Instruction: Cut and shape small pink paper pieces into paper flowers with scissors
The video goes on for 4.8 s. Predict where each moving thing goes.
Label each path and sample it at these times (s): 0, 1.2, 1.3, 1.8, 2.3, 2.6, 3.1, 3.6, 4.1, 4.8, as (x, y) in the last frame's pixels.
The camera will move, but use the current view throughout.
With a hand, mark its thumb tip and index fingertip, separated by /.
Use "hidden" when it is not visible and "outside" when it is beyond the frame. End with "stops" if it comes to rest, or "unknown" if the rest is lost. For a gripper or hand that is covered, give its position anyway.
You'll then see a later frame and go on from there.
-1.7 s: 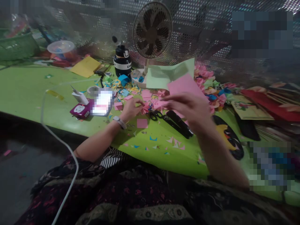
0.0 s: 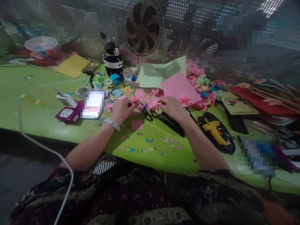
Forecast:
black-handled scissors: (148, 112) (148, 112) (148, 112) (148, 112) (148, 112) (148, 112) (146, 113) (145, 115) (146, 116) (157, 119)
small pink paper piece: (110, 108) (110, 108) (110, 108) (112, 107) (113, 107) (136, 94) (136, 95) (130, 92) (131, 94) (133, 96)
left hand: (135, 104)/(128, 110) (133, 106)/(127, 112) (133, 107)/(128, 112) (122, 84)/(122, 97) (90, 69)/(103, 89) (120, 77)/(122, 88) (136, 96)/(132, 98) (133, 92)/(129, 95) (135, 94)/(132, 97) (138, 95)/(134, 98)
right hand: (159, 104)/(157, 104) (168, 98)/(165, 98) (166, 98)/(163, 98) (141, 123)/(143, 121) (117, 103)/(116, 105) (142, 92)/(137, 90) (149, 115)/(147, 111) (149, 119)/(148, 113) (150, 125)/(151, 117) (162, 126)/(161, 119)

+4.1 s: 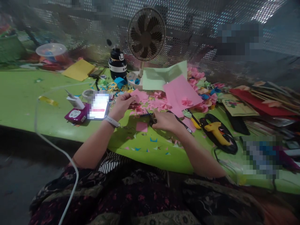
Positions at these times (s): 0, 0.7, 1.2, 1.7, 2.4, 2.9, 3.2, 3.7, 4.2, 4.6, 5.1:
black-handled scissors: (150, 117) (161, 120) (155, 112) (154, 114) (157, 111) (154, 111) stops
small pink paper piece: (137, 96) (138, 97) (144, 98) (145, 98) (141, 95) (142, 97) (141, 96) (141, 96) (141, 96) (141, 95) (142, 98)
left hand: (140, 96)/(136, 99) (143, 97)/(138, 99) (146, 101)/(143, 103) (148, 100)/(145, 104) (144, 96)/(141, 100) (146, 99)/(143, 100) (146, 99)/(144, 101) (146, 99)/(143, 102) (146, 99)/(143, 101) (146, 98)/(142, 101) (142, 94)/(138, 100)
right hand: (154, 125)/(154, 118) (165, 127)/(164, 120) (159, 120)/(161, 110) (153, 123)/(153, 119) (151, 113)/(154, 116) (148, 116)/(153, 118) stops

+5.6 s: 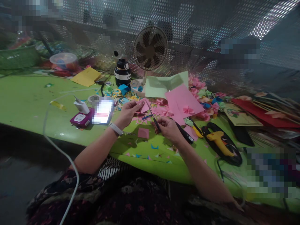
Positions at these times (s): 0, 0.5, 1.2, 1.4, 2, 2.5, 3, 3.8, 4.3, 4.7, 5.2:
black-handled scissors: (154, 118) (154, 119) (153, 120) (154, 121) (163, 119) (157, 124) (159, 107) (158, 110) (164, 112) stops
small pink paper piece: (145, 106) (145, 107) (144, 112) (144, 113) (138, 116) (134, 122) stops
thin pink paper strip: hidden hidden (147, 105) (147, 104) (145, 110) (133, 105) (139, 106) (146, 107) (150, 112) stops
left hand: (145, 103)/(142, 107) (146, 104)/(141, 109) (144, 105)/(147, 100) (145, 107)/(147, 101) (144, 109)/(145, 105) (135, 103)/(134, 101) (141, 105)/(140, 103) (145, 108)/(146, 105) (149, 117)/(152, 108) (151, 118)/(152, 108) (149, 118)/(151, 115)
right hand: (149, 123)/(154, 126) (149, 123)/(155, 126) (148, 123)/(154, 127) (148, 124)/(154, 128) (156, 118)/(160, 122) (153, 125)/(158, 127) (157, 108)/(161, 109) (158, 110)/(159, 111) (150, 120)/(149, 114) (153, 119)/(149, 114) (157, 113)/(153, 110)

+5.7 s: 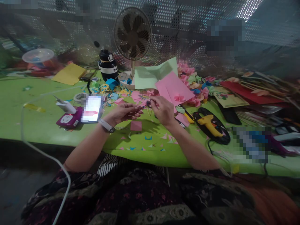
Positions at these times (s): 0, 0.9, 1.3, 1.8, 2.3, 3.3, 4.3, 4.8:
thin pink paper strip: (143, 108) (142, 105) (132, 96) (118, 83) (124, 86) (118, 82) (133, 95) (137, 97)
blue pen-like tool: (138, 109) (138, 109) (138, 109) (138, 109) (138, 109) (138, 109) (156, 94) (149, 99)
left hand: (138, 108)/(141, 108) (136, 104)/(138, 104) (130, 95)/(130, 96) (118, 88)/(118, 87) (122, 89)/(122, 90) (115, 86)/(116, 87) (131, 95)/(130, 95) (136, 98)/(135, 97)
right hand: (151, 101)/(147, 98) (154, 99)/(149, 96) (166, 93)/(162, 93) (162, 95)/(160, 96) (172, 91)/(169, 91) (168, 96)/(167, 96) (151, 97)/(154, 95) (146, 100)/(151, 99)

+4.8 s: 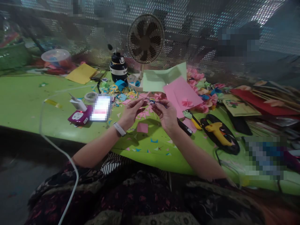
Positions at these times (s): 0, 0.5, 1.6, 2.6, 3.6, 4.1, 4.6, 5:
thin pink paper strip: (146, 99) (146, 101) (147, 98) (146, 102) (148, 103) stops
blue pen-like tool: (158, 102) (156, 106) (156, 106) (155, 111) stops
left hand: (145, 100)/(144, 100) (144, 100)/(143, 100) (144, 103)/(143, 101) (145, 102)/(141, 106) (147, 104)/(143, 107) (149, 105)/(146, 105) (149, 106)/(147, 105) (148, 105)/(144, 107)
right hand: (155, 103)/(159, 102) (152, 108)/(148, 105) (153, 107)/(150, 107) (148, 112)/(147, 108) (148, 112)/(146, 108) (148, 113)/(147, 116) (148, 114)/(145, 115) (148, 111)/(147, 109)

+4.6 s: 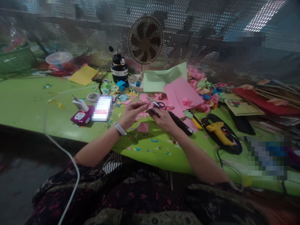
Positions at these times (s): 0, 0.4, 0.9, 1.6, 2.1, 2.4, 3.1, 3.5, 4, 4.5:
thin pink paper strip: (150, 104) (149, 105) (149, 105) (148, 104) (149, 105) (149, 105) (147, 103) (148, 106) (153, 109) (154, 109)
blue pen-like tool: (155, 112) (155, 112) (156, 111) (155, 111) (154, 112) (154, 112) (161, 107) (160, 109) (164, 107) (164, 107)
left hand: (149, 106)/(147, 105) (148, 105)/(144, 107) (147, 105)/(145, 104) (148, 105)/(146, 104) (148, 105)/(144, 107) (147, 105)/(144, 106) (145, 102)/(143, 106) (146, 101)/(148, 105) (152, 112)/(152, 111) (152, 112)/(153, 110)
right hand: (148, 113)/(146, 115) (149, 111)/(147, 109) (150, 110)/(147, 111) (148, 111)/(147, 114) (146, 113)/(146, 115) (146, 113)/(146, 116) (155, 105)/(156, 109) (150, 110)/(153, 111) (156, 103)/(160, 106) (156, 102)/(159, 107)

